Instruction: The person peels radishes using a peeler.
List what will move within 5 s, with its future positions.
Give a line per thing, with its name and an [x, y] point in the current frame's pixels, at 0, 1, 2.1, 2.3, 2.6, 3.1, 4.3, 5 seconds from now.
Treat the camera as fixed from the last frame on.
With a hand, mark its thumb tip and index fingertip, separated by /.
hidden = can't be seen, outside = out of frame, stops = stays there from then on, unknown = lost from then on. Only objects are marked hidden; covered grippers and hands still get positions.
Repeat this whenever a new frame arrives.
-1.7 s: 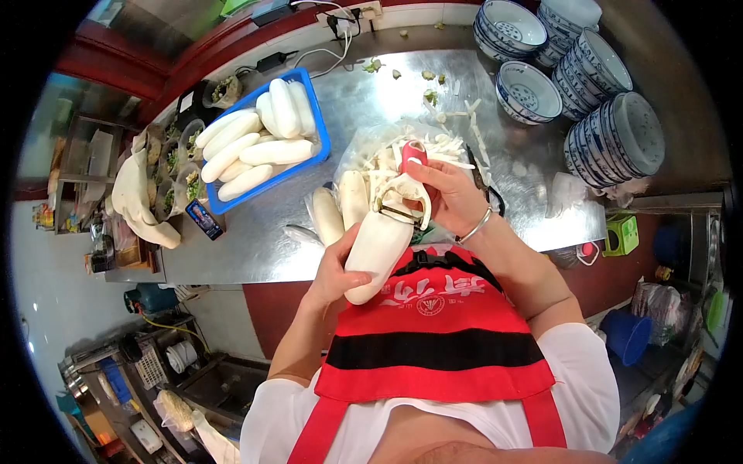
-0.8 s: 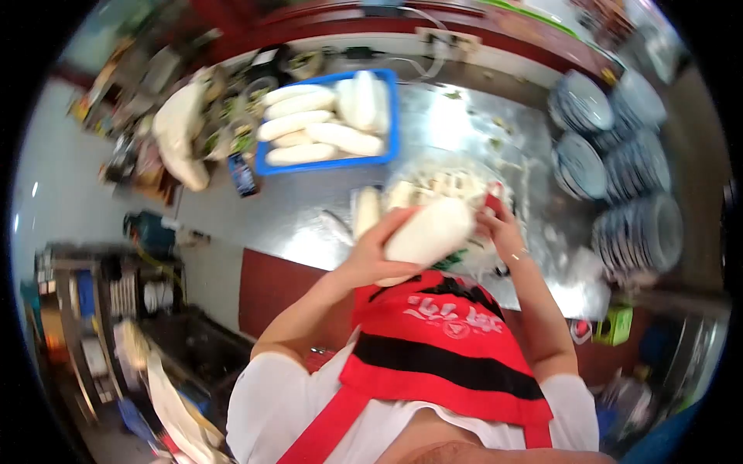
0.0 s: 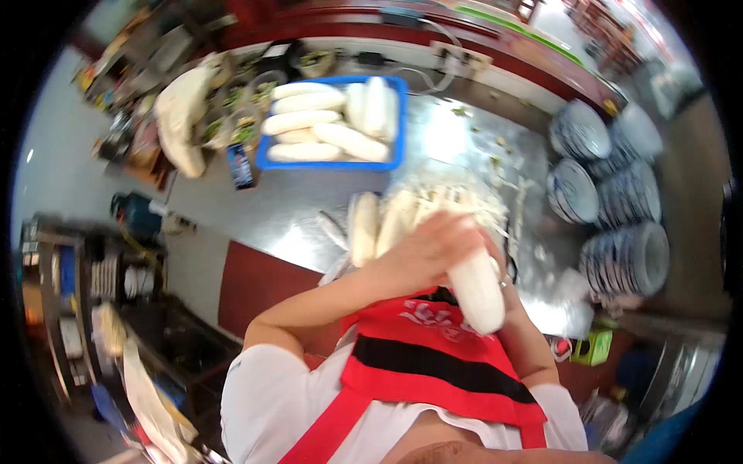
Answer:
red-handled peeler: hidden [481, 215] [507, 201] [520, 197] [476, 215] [501, 212] [521, 213] [510, 215]
white radish: [474, 278] [434, 249] [427, 263] [426, 254] [427, 262] [429, 254] [431, 253] [437, 250]
left hand: [454, 274]/[481, 241] [430, 251]/[440, 255] [421, 276]/[425, 261] [421, 268]/[424, 252] [430, 273]/[429, 250] [426, 277]/[421, 244] [418, 281]/[415, 238] [419, 274]/[421, 218]
right hand: [486, 241]/[464, 230] [475, 224]/[479, 203] [498, 205]/[506, 198] [508, 200]/[519, 191] [467, 225]/[470, 210] [485, 220]/[494, 208] [507, 215]/[518, 212] [497, 217]/[508, 211]

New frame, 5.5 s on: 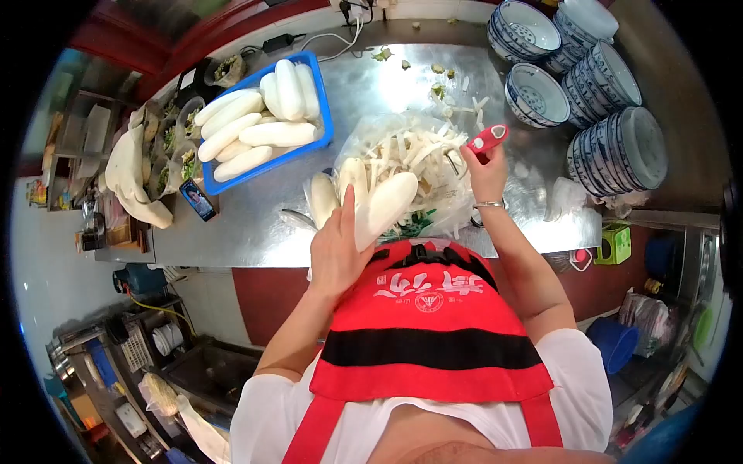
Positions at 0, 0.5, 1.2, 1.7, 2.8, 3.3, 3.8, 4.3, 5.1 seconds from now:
red-handled peeler: [478, 144] [465, 149] [476, 152] [453, 159] [475, 150] [408, 175] [425, 131] [440, 130] [457, 128]
white radish: [383, 211] [385, 209] [376, 207] [382, 214] [367, 204] [377, 218] [374, 223] [371, 218] [369, 236]
left hand: [370, 241]/[346, 187] [367, 240]/[356, 188] [348, 238]/[356, 195] [348, 236]/[365, 203] [362, 226]/[364, 203] [353, 216]/[387, 216] [345, 222]/[393, 229] [338, 217]/[388, 219] [337, 247]/[391, 243]
right hand: [460, 150]/[472, 142] [451, 156]/[461, 150] [456, 160]/[469, 155] [439, 164]/[449, 157] [461, 156]/[469, 146] [403, 192]/[403, 156] [415, 142]/[417, 137] [425, 145]/[432, 121] [447, 143]/[461, 129]

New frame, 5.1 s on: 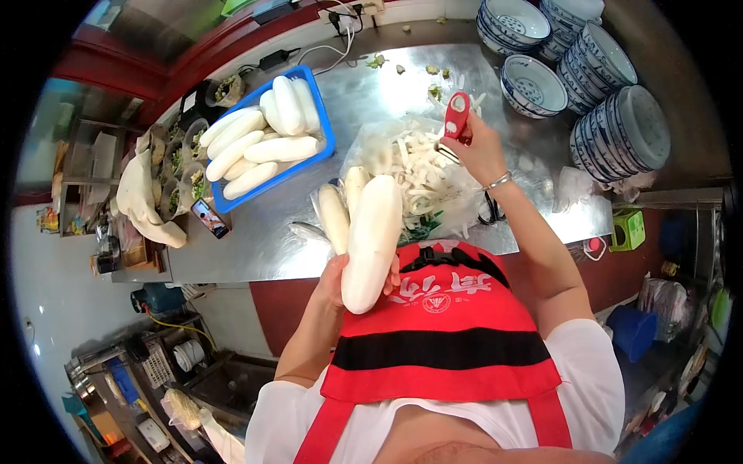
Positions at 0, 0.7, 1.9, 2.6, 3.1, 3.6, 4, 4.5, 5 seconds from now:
red-handled peeler: [453, 128] [430, 140] [443, 131] [457, 118] [436, 153] [438, 189] [442, 191] [443, 181] [450, 180]
white radish: [373, 242] [372, 254] [380, 235] [374, 246] [373, 262] [255, 123] [261, 112] stops
white radish: [333, 217] [333, 217] [333, 217] [333, 217] [333, 217] [333, 217] [333, 217] [330, 214] [317, 223]
left hand: [342, 255]/[395, 248] [370, 292]/[376, 236] [355, 223]/[402, 229] [343, 253]/[393, 242] [360, 285]/[381, 247] [269, 131]/[253, 123] [272, 110]/[250, 112] [343, 216]/[319, 213] [303, 223]/[321, 216]
right hand: [444, 144]/[457, 129] [419, 152]/[422, 143] [427, 152]/[436, 122] [442, 130]/[448, 118] [427, 166]/[432, 154] [432, 204]/[438, 189] [435, 205]/[439, 192] [436, 195]/[439, 182] [440, 193]/[445, 181]

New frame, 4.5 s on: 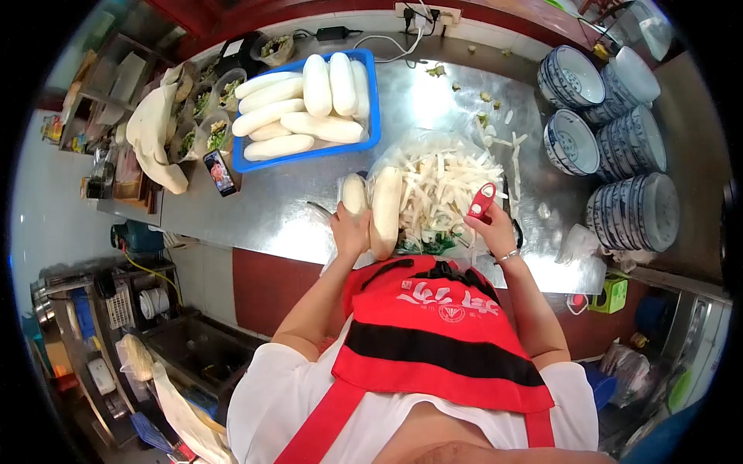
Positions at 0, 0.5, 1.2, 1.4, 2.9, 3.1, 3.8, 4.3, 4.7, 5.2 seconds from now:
red-handled peeler: [477, 209] [484, 210] [471, 179] [505, 175] [516, 171] [503, 174] [487, 184] [516, 170] [467, 193] [483, 189]
white radish: [354, 206] [346, 213] [414, 249] [411, 249] [412, 249] [416, 240] [416, 239] [413, 248] [416, 250] [413, 240]
left hand: [364, 211]/[340, 201] [330, 209]/[347, 206] [402, 220]/[435, 242] [399, 223]/[434, 242] [399, 222]/[432, 241] [403, 216]/[436, 233] [401, 209]/[434, 227] [402, 229]/[434, 246] [404, 218]/[438, 239] [399, 212]/[432, 226]
right hand: [467, 220]/[473, 208] [472, 219]/[478, 209] [462, 187]/[461, 179] [493, 181]/[505, 178] [504, 174]/[513, 170] [487, 185]/[494, 171] [472, 197]/[480, 176] [500, 175]/[513, 168] [456, 207]/[459, 190] [466, 204]/[478, 180]

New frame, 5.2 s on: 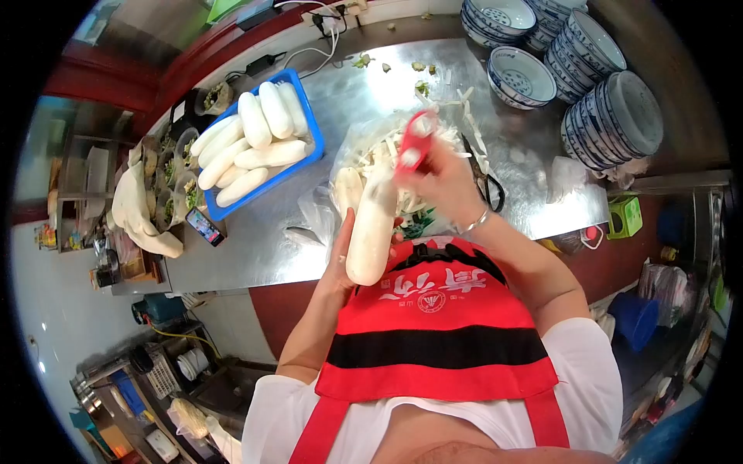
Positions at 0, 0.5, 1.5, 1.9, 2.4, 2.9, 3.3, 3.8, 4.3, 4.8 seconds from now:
red-handled peeler: [410, 158] [462, 127] [451, 133] [432, 139] [387, 190] [425, 143] [434, 136] [391, 187] [423, 147] [461, 126]
left hand: [349, 209]/[388, 211] [348, 222]/[390, 231] [361, 216]/[393, 222] [359, 219]/[397, 227] [356, 211]/[392, 216] [351, 209]/[393, 213] [353, 224]/[392, 233] [353, 212]/[392, 225] [352, 213]/[390, 221] [353, 220]/[389, 228]
right hand: [395, 179]/[404, 150] [447, 144]/[459, 134] [438, 144]/[448, 131] [421, 149]/[429, 140] [382, 211]/[383, 179] [411, 161]/[421, 136] [424, 146]/[432, 136] [386, 208]/[387, 182] [409, 166]/[417, 144] [449, 134]/[460, 125]

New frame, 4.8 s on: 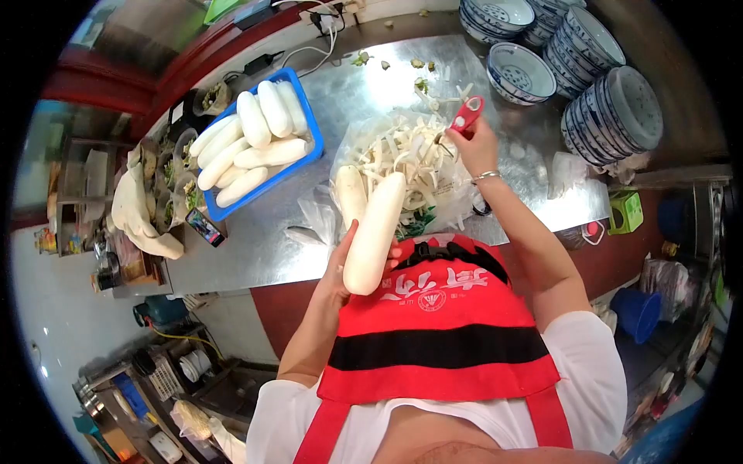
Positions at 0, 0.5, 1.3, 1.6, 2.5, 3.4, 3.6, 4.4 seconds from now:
red-handled peeler: [461, 122] [429, 138] [450, 140] [451, 145] [426, 184] [454, 140] [408, 163] [454, 139]
white radish: [375, 233] [376, 234] [374, 229] [378, 201] [410, 221] [392, 219] [394, 228] [377, 239]
left hand: [354, 218]/[391, 225] [354, 220]/[393, 227] [357, 223]/[389, 224] [391, 225]/[378, 188] [395, 230]/[411, 198] [389, 215]/[399, 211] [393, 222]/[402, 216] [377, 255]/[381, 230]
right hand: [449, 131]/[460, 121] [418, 148]/[423, 138] [441, 153]/[449, 143] [440, 157]/[444, 149] [421, 181]/[410, 185] [439, 154]/[433, 148] [399, 188]/[398, 179] [444, 152]/[453, 147]

